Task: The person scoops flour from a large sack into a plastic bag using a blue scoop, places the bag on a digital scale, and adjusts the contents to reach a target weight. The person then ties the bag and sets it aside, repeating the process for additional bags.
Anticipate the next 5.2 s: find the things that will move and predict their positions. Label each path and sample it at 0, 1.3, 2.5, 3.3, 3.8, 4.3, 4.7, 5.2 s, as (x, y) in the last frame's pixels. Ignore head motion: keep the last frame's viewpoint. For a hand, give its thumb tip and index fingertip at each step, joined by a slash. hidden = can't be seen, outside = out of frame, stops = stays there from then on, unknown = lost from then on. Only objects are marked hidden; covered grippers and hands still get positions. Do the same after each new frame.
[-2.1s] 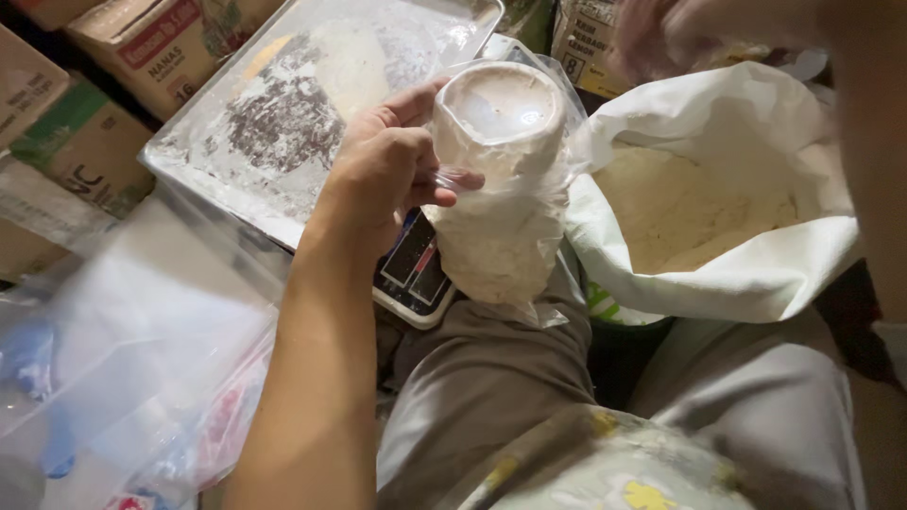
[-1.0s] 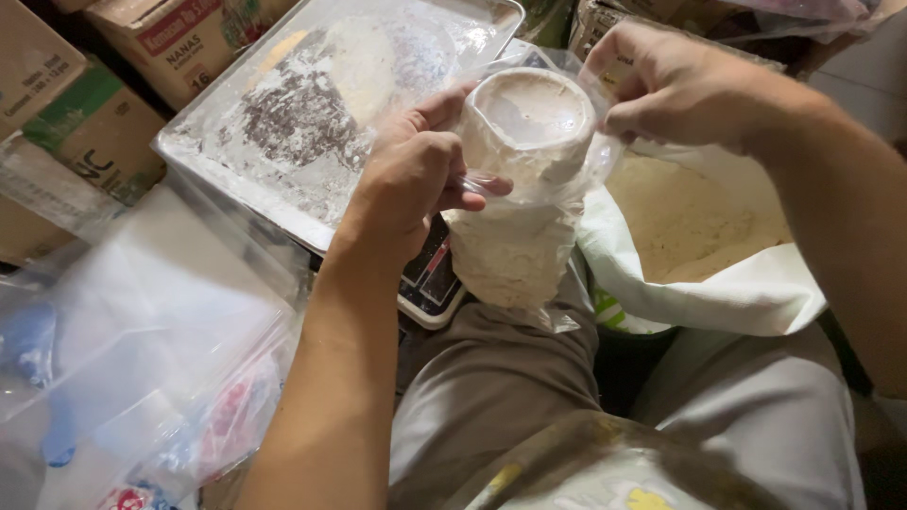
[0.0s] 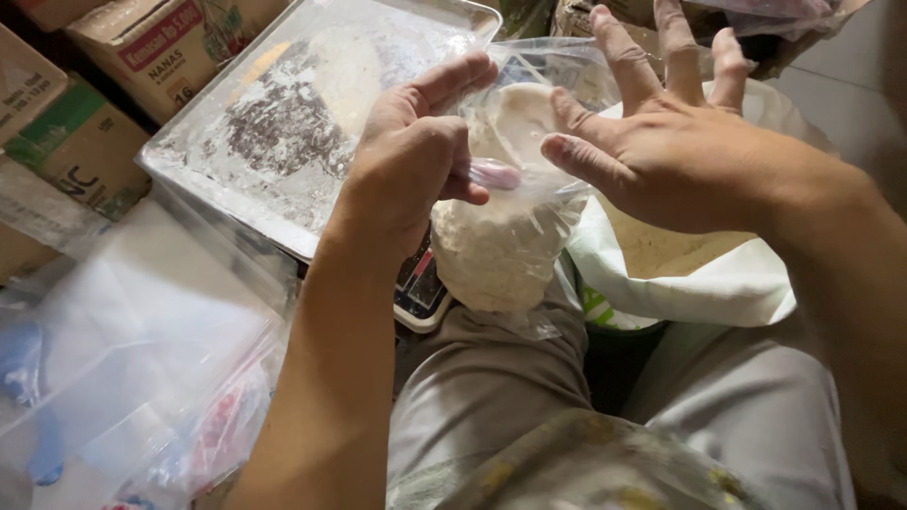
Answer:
clear plastic bag of flour: (502, 227) (506, 226) (513, 221) (526, 215) (532, 196) (524, 177) (519, 175) (520, 162)
clear plastic measuring cup: (519, 130) (523, 117) outside (738, 43) (723, 171) (645, 175) (659, 174) hidden
left hand: (453, 147)/(478, 67) (461, 145)/(480, 73) (459, 129)/(475, 59) (462, 131)/(478, 66) (462, 131)/(478, 64) (439, 121)/(454, 60) (436, 121)/(451, 67) (435, 128)/(453, 63)
right hand: (562, 155)/(564, 103) (498, 159)/(517, 74) outside (884, 4)/outside (751, 145)/(755, 122) (651, 194)/(694, 129) (677, 164)/(685, 136) (622, 186)/(689, 128)

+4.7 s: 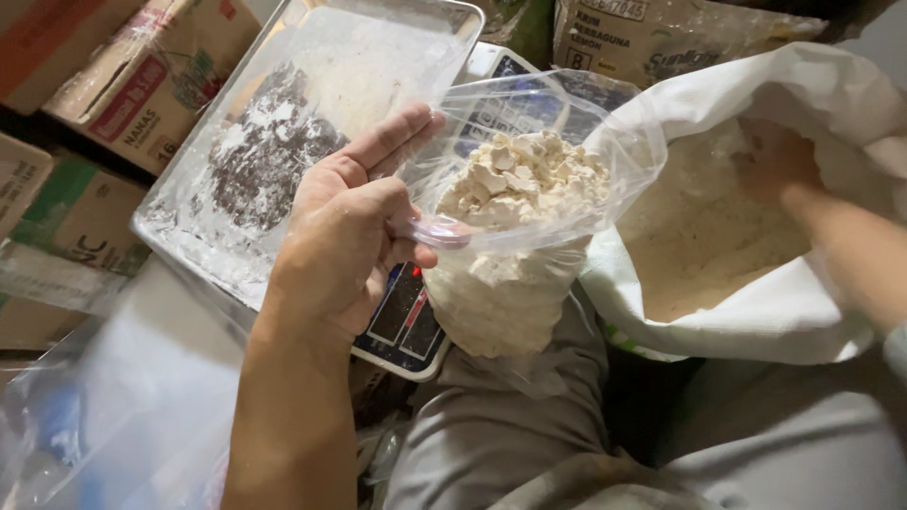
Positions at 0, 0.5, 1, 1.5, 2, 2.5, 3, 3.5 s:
clear plastic bag of flour: (513, 248) (511, 238) (510, 247) (513, 250) (521, 269) (527, 271) (543, 269) (539, 289)
clear plastic measuring cup: (709, 170) hidden hidden hidden (687, 261) (731, 210) (871, 103) (778, 9)
left hand: (404, 203)/(425, 122) (403, 212)/(426, 119) (403, 211)/(429, 128) (405, 223)/(426, 134) (467, 180)/(470, 73) (483, 176)/(476, 70) (521, 156)/(504, 52) (557, 148)/(552, 133)
right hand: (732, 157)/(742, 120) (664, 185)/(747, 111) (655, 247)/(678, 195) (688, 283)/(677, 254) (747, 243)/(749, 248) (814, 215)/(787, 204) outside outside

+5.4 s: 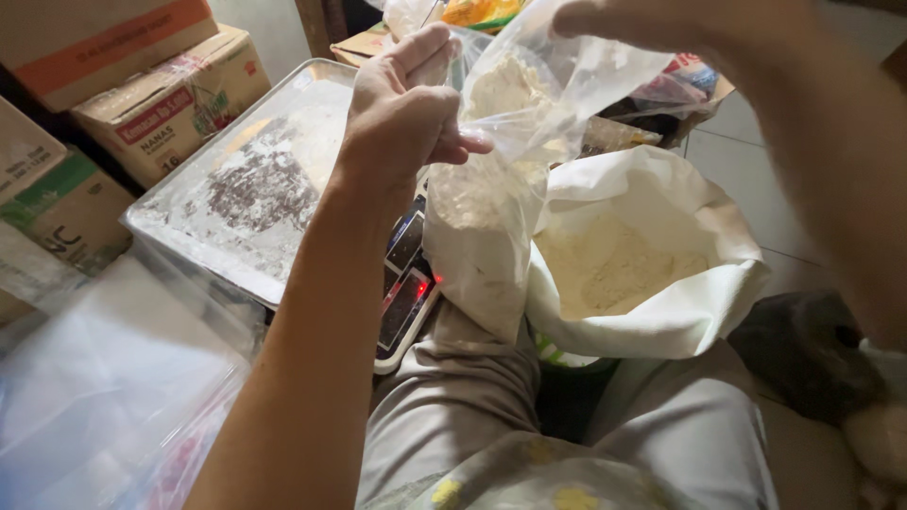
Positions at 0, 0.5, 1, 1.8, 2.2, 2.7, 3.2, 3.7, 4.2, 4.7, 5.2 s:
clear plastic bag of flour: (485, 220) (493, 215) (489, 218) (484, 217) (481, 219) (490, 224) (474, 228) (457, 122) (294, 63) (288, 117) (284, 136)
clear plastic measuring cup: (567, 71) (558, 35) (587, 67) (644, 208) (597, 272) hidden hidden hidden hidden hidden hidden
left hand: (445, 111)/(440, 34) (442, 110)/(439, 44) (423, 137)/(417, 64) (411, 153)/(405, 86) (411, 161)/(409, 92) (420, 156)/(389, 89) (411, 158)/(418, 149) outside outside (221, 66)/(192, 53) (155, 107)/(244, 81)
right hand: (569, 36)/(614, 5) (564, 53)/outside (622, 41)/outside (667, 197)/(663, 210) (574, 197)/(582, 161) (556, 140)/(536, 154) (561, 106)/(542, 129) outside unknown

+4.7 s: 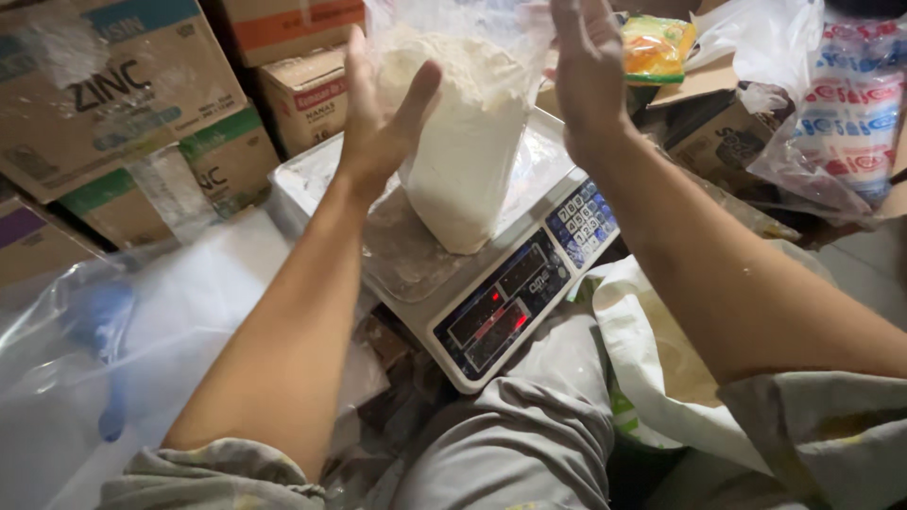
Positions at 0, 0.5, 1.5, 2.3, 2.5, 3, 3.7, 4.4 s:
clear plastic bag of flour: (461, 120) (446, 135) (442, 132) (446, 140) stops
pack of clear plastic bags: (156, 340) (156, 340) (156, 340) (156, 340) (156, 340) (156, 340) (195, 377) (156, 391)
left hand: (422, 63)/(389, 42) (346, 83)/(414, 74) (354, 107)/(396, 106) (355, 155)/(361, 159) (358, 164)/(365, 168) (398, 218)/(392, 214) (154, 399)/(102, 384) (69, 349)/(49, 334)
right hand: outside (469, 213)/(529, 107) (497, 204)/(519, 129) (580, 243)/(587, 211) (570, 250)/(574, 222) (534, 248)/(532, 227) (261, 355)/(242, 339) (208, 395)/(198, 364)

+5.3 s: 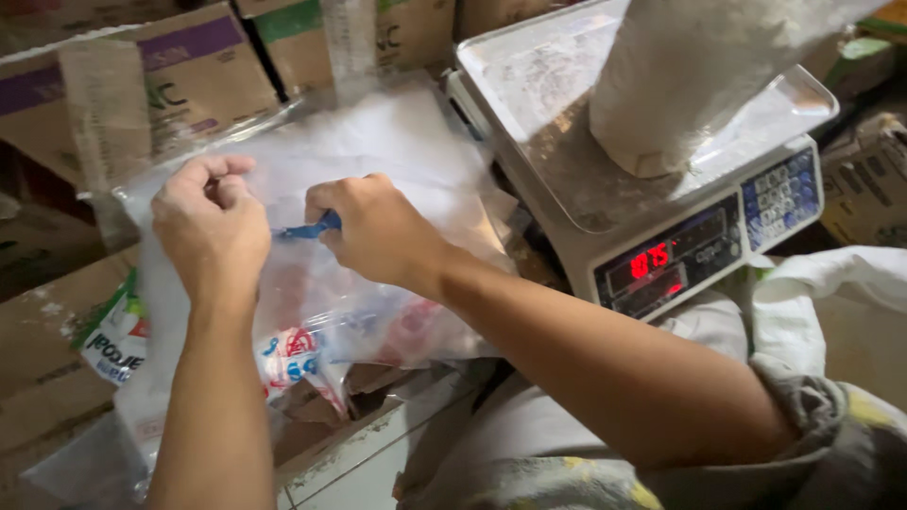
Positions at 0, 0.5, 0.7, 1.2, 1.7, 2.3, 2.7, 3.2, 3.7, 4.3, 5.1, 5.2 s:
clear plastic bag of flour: (694, 68) (694, 68) (694, 68) (694, 68) (694, 68) (719, 19) (693, 41) (695, 44) (695, 36) (707, 37) (704, 44) (703, 46)
blue plastic scoop: (281, 234) (412, 230) (485, 218) (671, 147) outside outside outside outside outside outside outside outside
pack of clear plastic bags: (312, 241) (342, 215) (349, 217) (305, 189) stops
left hand: (226, 186)/(244, 170) (293, 210)/(284, 184) (319, 223)/(288, 189) (444, 196)/(410, 142) outside outside outside outside outside outside outside outside
right hand: (328, 236)/(314, 225) (482, 245)/(468, 234) (563, 247)/(549, 249) (757, 222)/(713, 212) outside outside outside outside outside outside outside outside

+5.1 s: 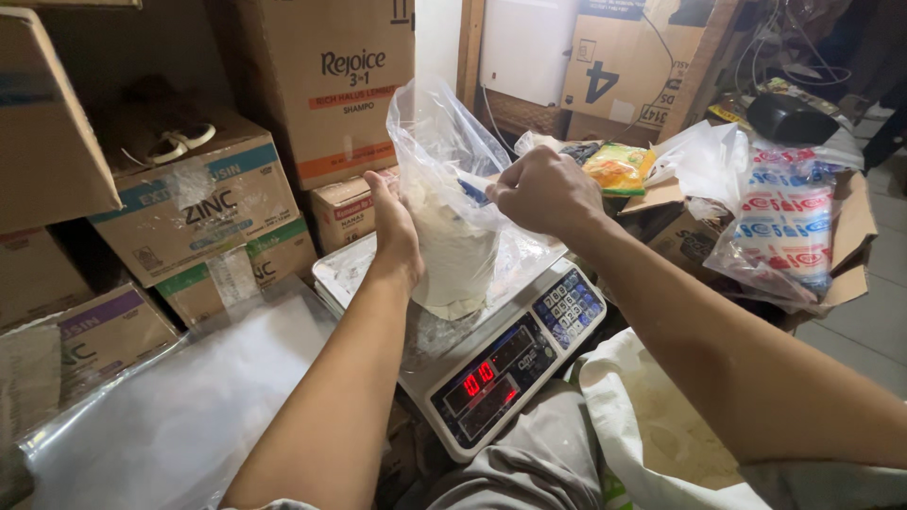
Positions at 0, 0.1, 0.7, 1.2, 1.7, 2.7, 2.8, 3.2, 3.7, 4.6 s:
blue plastic scoop: (473, 191) (473, 195) (472, 168) (470, 145) (467, 148) (611, 184) (639, 205) (728, 320) (724, 426) (699, 377)
left hand: (364, 171)/(415, 169) (367, 173)/(418, 171) (374, 168)/(400, 169) (372, 166)/(386, 168) (366, 166)/(381, 161) (597, 203)/(543, 161) (624, 219)/(575, 175) (683, 284)/(659, 246) (681, 343)/(683, 340) (629, 320)/(634, 319)
right hand: (494, 193)/(500, 195) (490, 194)/(498, 194) (507, 163)/(509, 172) (522, 134)/(521, 147) (523, 137)/(524, 148) (699, 185)/(689, 192) (727, 212)/(712, 215) (789, 337)/(786, 360) (767, 455)/(756, 450) (742, 413)/(733, 416)

